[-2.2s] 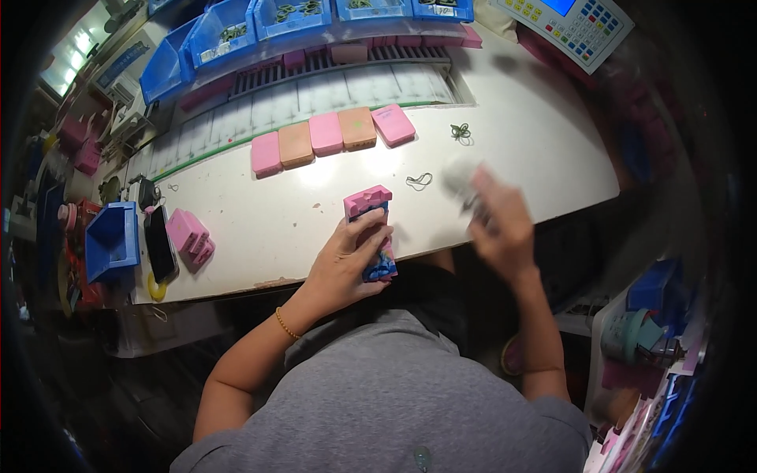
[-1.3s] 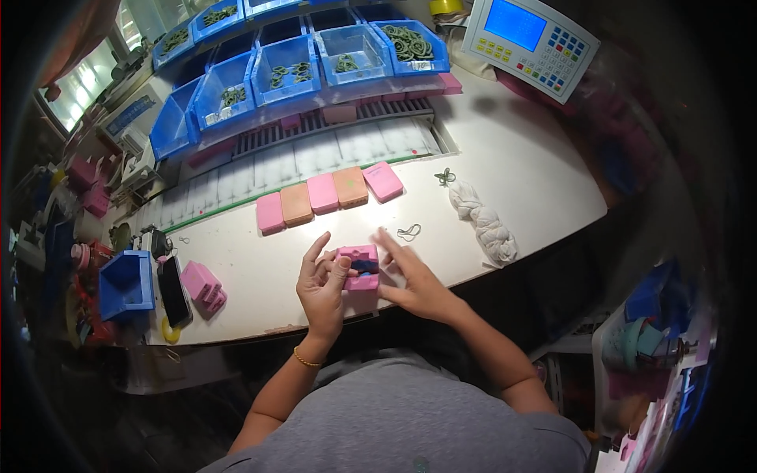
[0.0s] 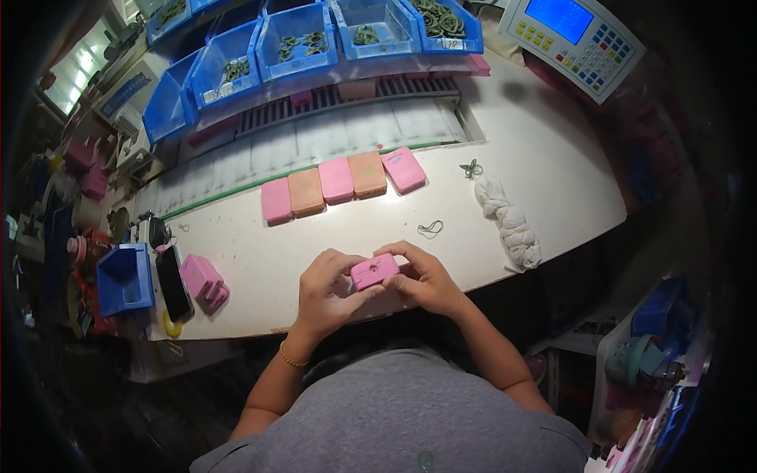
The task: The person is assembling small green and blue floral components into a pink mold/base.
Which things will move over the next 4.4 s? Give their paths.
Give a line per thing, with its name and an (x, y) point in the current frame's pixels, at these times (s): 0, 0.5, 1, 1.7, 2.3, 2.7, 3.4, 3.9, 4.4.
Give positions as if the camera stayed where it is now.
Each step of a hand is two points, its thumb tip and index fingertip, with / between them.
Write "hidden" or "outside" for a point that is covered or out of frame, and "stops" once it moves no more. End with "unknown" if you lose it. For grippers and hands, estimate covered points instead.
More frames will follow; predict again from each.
thick pink mold block: (374, 273) (375, 282) (365, 272) (341, 258) (341, 258) (341, 258) (365, 275) (376, 267) (338, 264)
dark rubber band: (431, 228) (431, 228) (431, 228) (430, 229) (421, 278) (450, 290) (377, 269) (382, 260) hidden
left hand: (377, 287)/(362, 267) (381, 297)/(372, 269) (367, 285)/(357, 258) (406, 285)/(414, 256) (417, 257)/(412, 256) (384, 299)/(378, 270) (365, 290)/(360, 258) (374, 283)/(365, 250) (326, 265)/(323, 246)
right hand: (385, 279)/(374, 257) (385, 279)/(385, 271) (431, 208)/(427, 201) (436, 234)/(440, 232) (437, 286)/(422, 295) (432, 305)/(425, 290) (389, 297)/(377, 254) (405, 278)/(388, 254) (454, 282)/(444, 266)

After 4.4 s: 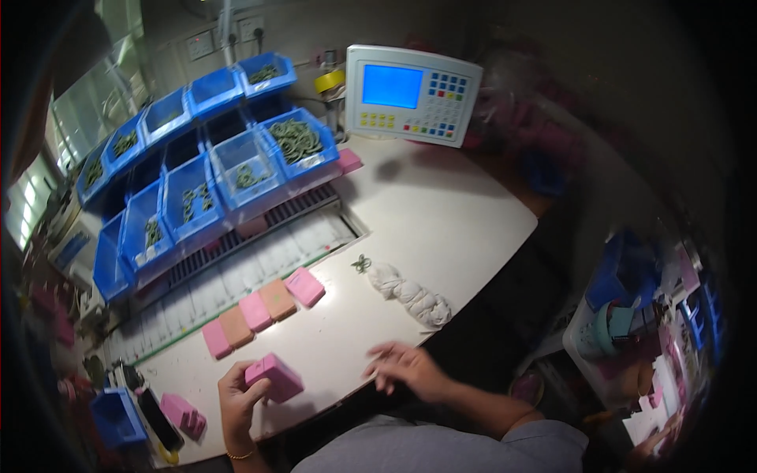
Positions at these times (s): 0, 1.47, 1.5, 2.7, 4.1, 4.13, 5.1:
thick pink mold block: (274, 377) (223, 382) (221, 382) (128, 339) stops
green wax ring cluster: (361, 264) (361, 264) (361, 264) (357, 259) (308, 349) (309, 352) (308, 359)
left hand: (269, 380)/(263, 365) (249, 384)/(220, 380) (247, 381)/(218, 378) (270, 337)/(263, 327) (327, 365)/(323, 338) (328, 365)/(322, 337) (325, 366)/(320, 348)
right hand: (377, 361)/(367, 351) (413, 294)/(400, 276) (415, 291)/(402, 273) (371, 270)/(366, 260) (328, 346)/(329, 339) (327, 348)/(329, 341) (329, 361)/(325, 359)

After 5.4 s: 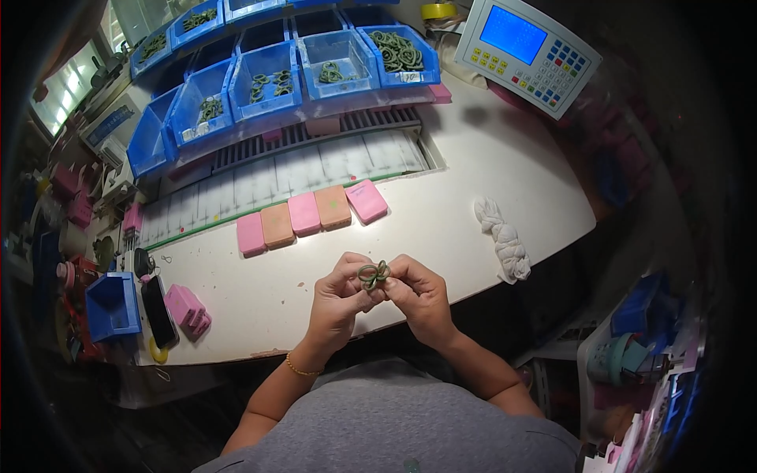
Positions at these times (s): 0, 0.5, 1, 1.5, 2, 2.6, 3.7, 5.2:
flat pink mold with writing: (367, 201) (367, 201) (367, 201) (367, 201) (367, 201) (367, 201) (367, 201) (365, 271)
left hand: (378, 293)/(377, 271) (379, 283)/(376, 258) (350, 266)/(364, 270) (354, 265)/(368, 270) (346, 262)/(361, 268) (339, 264)/(356, 273) outside (370, 291)/(350, 266)
right hand: (383, 283)/(379, 285) (387, 274)/(391, 276) (382, 290)/(379, 291) (384, 282)/(379, 286) (400, 293)/(398, 303) (345, 349)/(339, 344) (406, 275)/(420, 287) (364, 279)/(361, 253)

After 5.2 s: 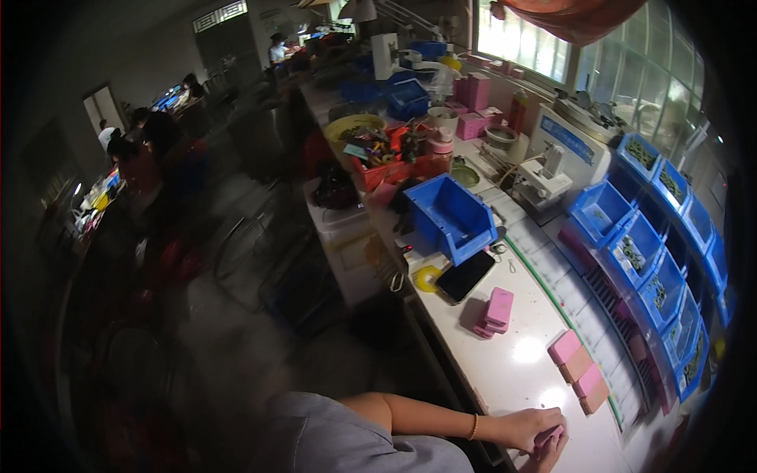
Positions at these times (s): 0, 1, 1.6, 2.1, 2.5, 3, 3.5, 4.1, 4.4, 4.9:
white knotted cloth pouch: outside outside outside outside outside (563, 437) (583, 472) (583, 472) (588, 468) outside
flat pink mold with writing: (549, 438) (543, 423) (557, 433) (548, 418) (551, 424) (546, 428) (558, 433) (558, 414) (546, 388) (543, 384)
green wax flower sprig: hidden (521, 418) (532, 425) (541, 430) (584, 439) stops
left hand: (534, 448)/(555, 427) (531, 420)/(548, 396) (543, 435)/(557, 412) (522, 436)/(552, 393) (516, 448)/(558, 395) (516, 448)/(565, 390) (542, 431)/(568, 387) (539, 413)/(551, 403) (529, 404)/(549, 390) (537, 441)/(548, 430)
right hand: (543, 440)/(555, 426) (543, 439)/(554, 429) (547, 437)/(541, 438) (558, 439)/(545, 438) outside (547, 438)/(564, 417) (527, 450)/(561, 432) (554, 450)/(578, 442) outside/(599, 466) (578, 450)/(583, 451)

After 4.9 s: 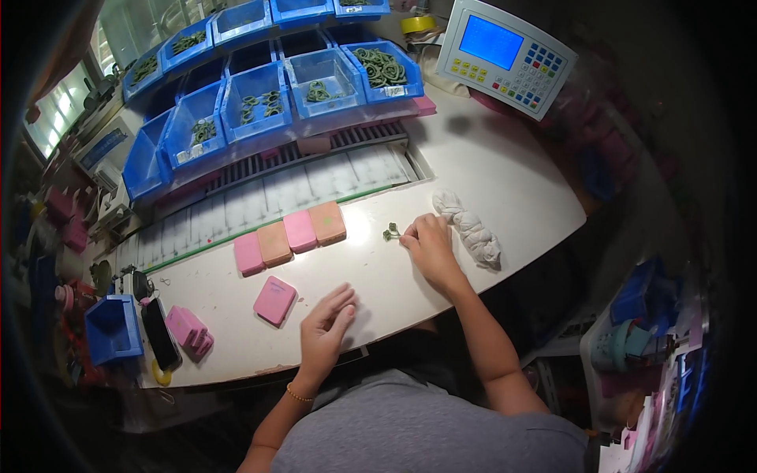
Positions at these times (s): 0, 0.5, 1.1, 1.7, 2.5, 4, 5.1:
green wax flower sprig: (393, 233) (347, 288) (345, 291) (341, 304) (336, 310) (339, 328) (340, 330)
white workbench drawer: (290, 376) (290, 376) (290, 376) (277, 385) stops
left hand: (351, 309)/(348, 288) (357, 293)/(364, 285) (354, 297)/(362, 290) (350, 317)/(345, 320) (330, 314)/(331, 323) (328, 317)/(334, 332) unknown
right hand: (402, 241)/(408, 235) (368, 302)/(372, 295) (363, 310)/(361, 321) (350, 361)/(359, 359) (362, 322)/(357, 313) (355, 323)/(348, 312) (357, 324)/(350, 319)

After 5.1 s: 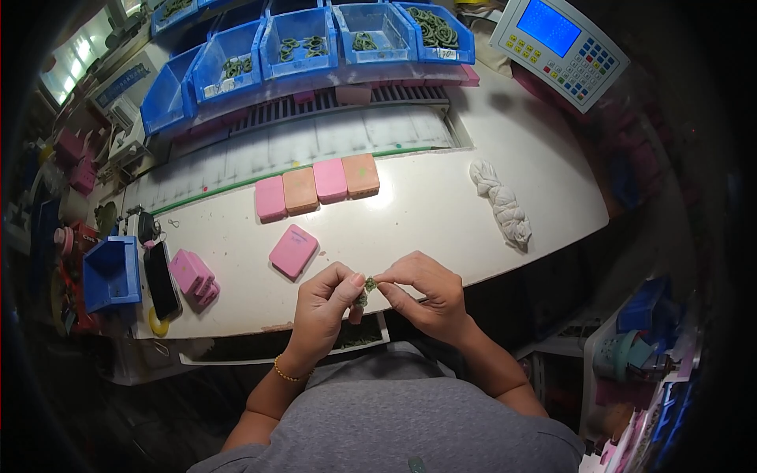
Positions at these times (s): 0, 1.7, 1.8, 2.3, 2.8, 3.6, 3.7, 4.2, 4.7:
green wax flower sprig: (367, 290) hidden (249, 255) stops
tan mold with green mark: (361, 175) (361, 175) (361, 175) (357, 223) (379, 254) (394, 244) (396, 242) (372, 242) (379, 245)
green wax flower sprig: hidden hidden hidden hidden hidden (391, 250) (393, 251) (399, 238) (412, 215)
right hand: (385, 285)/(380, 279) (389, 247)/(383, 232) (378, 230)/(380, 192) (370, 255)/(350, 228) (388, 256)/(377, 235) (402, 250)/(400, 243) (402, 251)/(401, 248) (410, 240)/(404, 249) (477, 203)/(478, 182)

